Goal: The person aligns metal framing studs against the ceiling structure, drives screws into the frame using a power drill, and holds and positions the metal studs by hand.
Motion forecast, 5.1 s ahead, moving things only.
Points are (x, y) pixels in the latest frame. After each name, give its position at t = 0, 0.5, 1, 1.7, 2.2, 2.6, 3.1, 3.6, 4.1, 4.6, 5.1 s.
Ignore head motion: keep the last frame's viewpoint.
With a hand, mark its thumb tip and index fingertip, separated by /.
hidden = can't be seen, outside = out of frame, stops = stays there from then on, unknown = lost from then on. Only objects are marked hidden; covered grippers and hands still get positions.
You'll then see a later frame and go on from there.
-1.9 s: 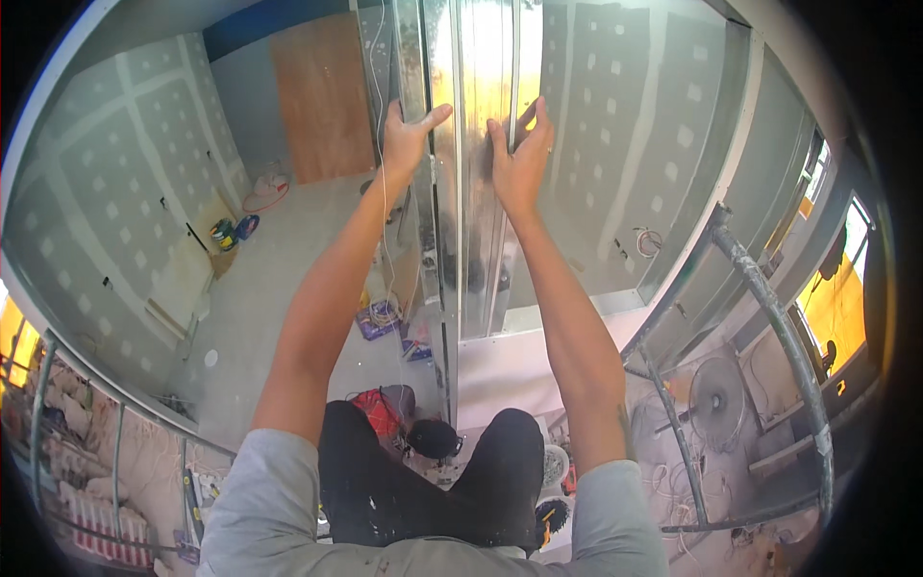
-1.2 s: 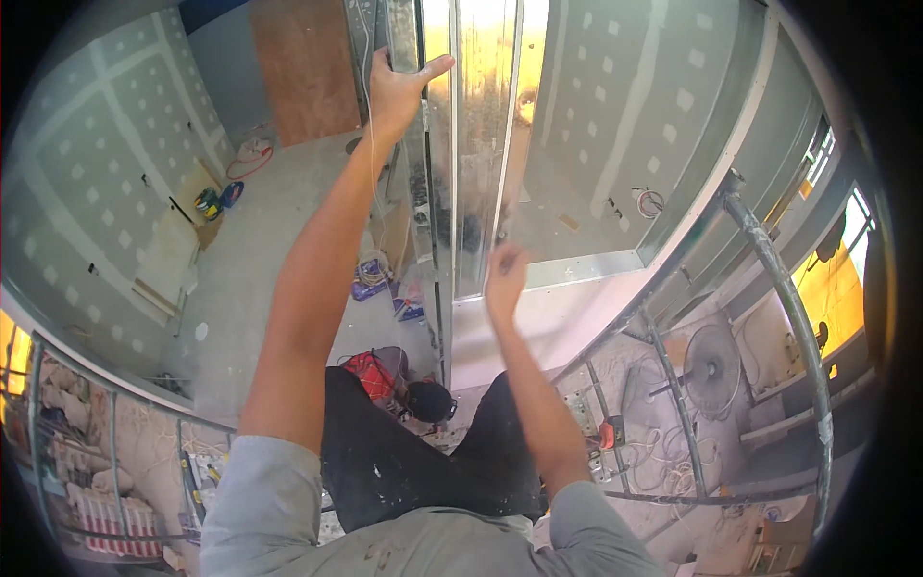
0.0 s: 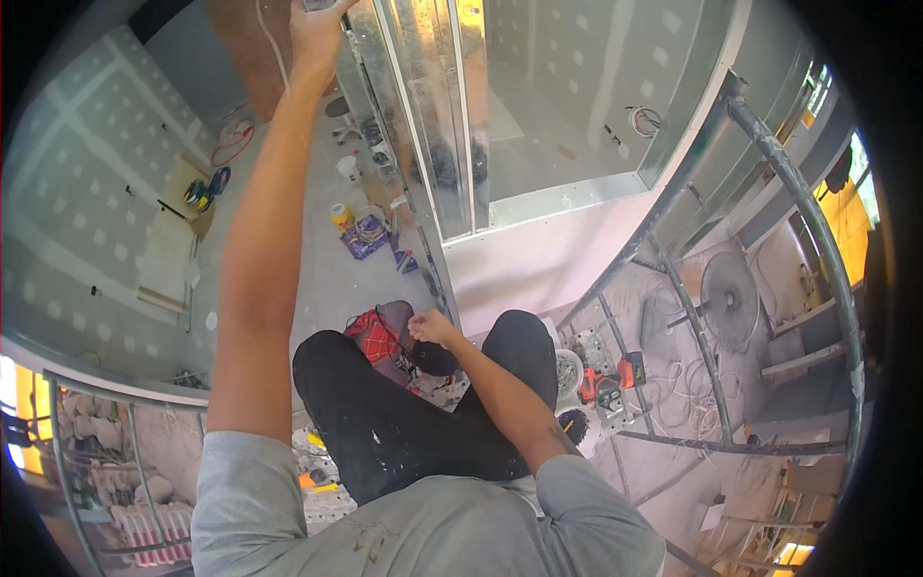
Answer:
long galvanized metal stud: (375, 108) (363, 103) (365, 88) (367, 88) (362, 87) (364, 87) (365, 89) (367, 96) (374, 101) (370, 115) (399, 135)
left hand: outside outside outside/(315, 7) outside/(325, 2) outside/(319, 4) outside/(320, 1) outside/(317, 2) outside outside (336, 116)/(369, 105) (377, 161)/(404, 160)
right hand: (407, 326)/(407, 326) (419, 365)/(421, 358) (424, 356)/(429, 350) (429, 355)/(432, 350) (356, 208)/(335, 229) (385, 186)/(371, 199) (379, 164)/(368, 178) (391, 178)/(376, 188) (396, 180)/(383, 192) (401, 182)/(396, 196) (401, 185)/(395, 197)

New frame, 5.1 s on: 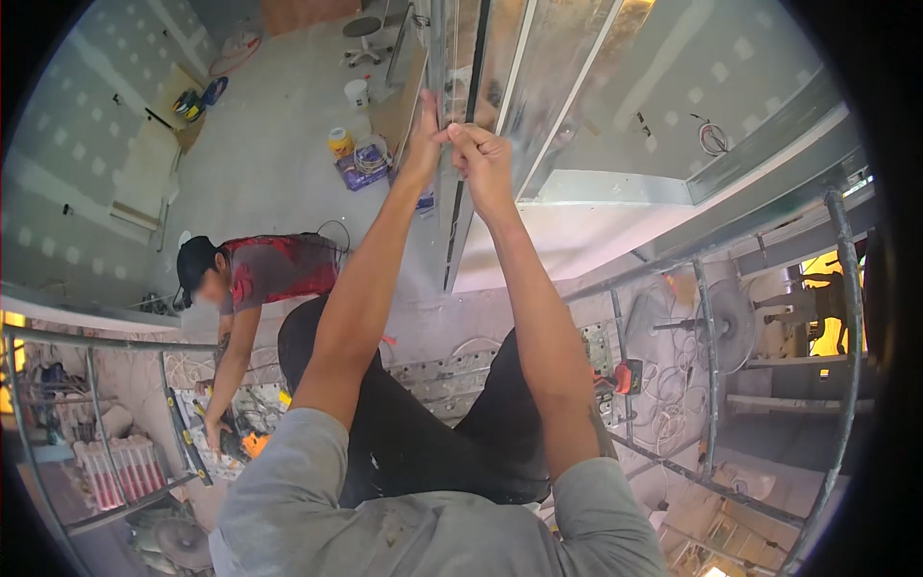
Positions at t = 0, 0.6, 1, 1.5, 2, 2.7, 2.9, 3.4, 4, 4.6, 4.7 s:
long galvanized metal stud: (459, 65) (451, 76) (454, 85) (453, 84) (462, 92) (452, 102) (451, 103) (462, 96) (451, 93) stops
left hand: (422, 90)/(447, 96) (442, 145)/(427, 114) (456, 174)/(431, 119) (451, 177)/(429, 127) (452, 179)/(424, 133) (444, 177)/(426, 156) (441, 175)/(424, 156) (420, 165)/(440, 157) (426, 169)/(429, 161) (453, 177)/(428, 161) (452, 176)/(427, 161)
right hand: (452, 127)/(438, 140) (448, 123)/(434, 133) (464, 125)/(447, 135) (461, 124)/(444, 134) (483, 148)/(505, 142) (469, 156)/(538, 135) (468, 156)/(545, 135) (470, 156)/(550, 137) (469, 160)/(546, 134) stops

